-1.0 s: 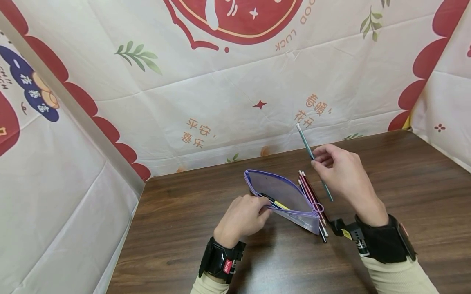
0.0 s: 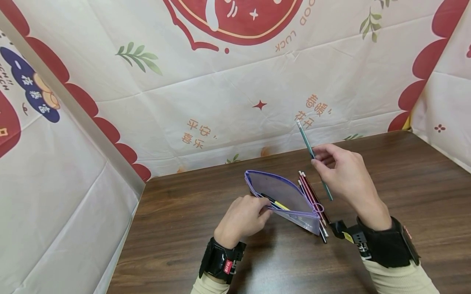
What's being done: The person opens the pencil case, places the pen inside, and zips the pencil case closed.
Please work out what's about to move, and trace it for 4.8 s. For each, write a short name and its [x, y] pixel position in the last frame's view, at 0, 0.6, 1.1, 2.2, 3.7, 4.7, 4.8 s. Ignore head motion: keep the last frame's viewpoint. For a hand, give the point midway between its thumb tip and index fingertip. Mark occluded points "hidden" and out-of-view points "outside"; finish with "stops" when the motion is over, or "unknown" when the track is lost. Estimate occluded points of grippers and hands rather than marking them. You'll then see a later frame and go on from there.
green pencil with white eraser: [314, 160] [314, 158] [314, 156] [310, 154] [300, 155] [289, 168] [289, 168]
right hand: [321, 157] [321, 155] [321, 154] [316, 153] [306, 157] [296, 168] [295, 167]

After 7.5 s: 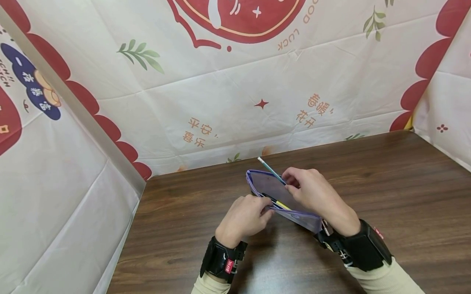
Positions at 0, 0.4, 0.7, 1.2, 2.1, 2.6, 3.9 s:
green pencil with white eraser: [284, 182] [283, 185] [280, 205] stops
right hand: [292, 185] [292, 186] [292, 185] [293, 186] [295, 185] [302, 181] [316, 181]

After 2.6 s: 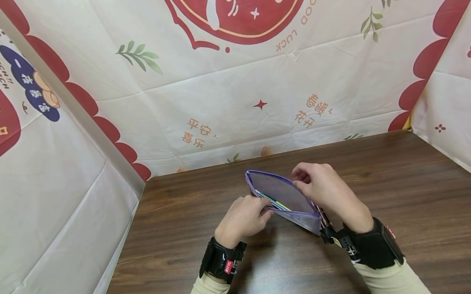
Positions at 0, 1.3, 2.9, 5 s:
right hand: [301, 181] [314, 181] [322, 188] [325, 195]

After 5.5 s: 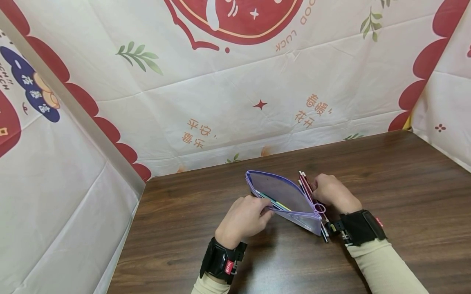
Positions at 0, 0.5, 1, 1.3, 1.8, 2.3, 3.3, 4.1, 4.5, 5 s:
dark red pencil with white eraser: [316, 198] [316, 198] [316, 198] [316, 198] [315, 197] [315, 196] [315, 189] stops
right hand: [325, 196] [324, 197] [322, 197] [323, 197] [324, 196] [325, 195] [321, 186] [320, 184] stops

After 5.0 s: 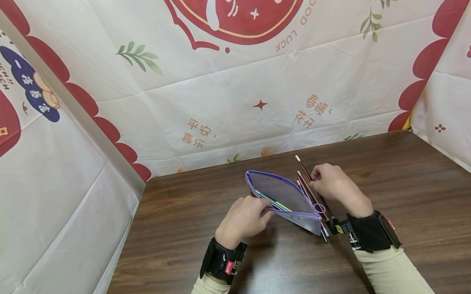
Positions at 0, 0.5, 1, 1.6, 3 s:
dark red pencil with white eraser: [314, 185] [314, 185] [314, 183] [314, 180] [311, 170]
right hand: [319, 182] [319, 181] [318, 180] [318, 177] [318, 169]

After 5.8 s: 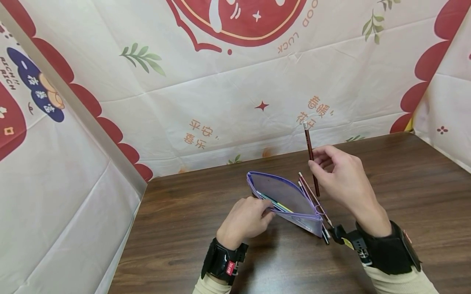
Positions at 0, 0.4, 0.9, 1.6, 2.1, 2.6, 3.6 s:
dark red pencil with white eraser: [312, 160] [311, 160] [310, 160] [303, 163] [294, 170] [291, 174] [287, 183]
right hand: [319, 160] [318, 161] [317, 160] [309, 164] [301, 172] [297, 177] [293, 186]

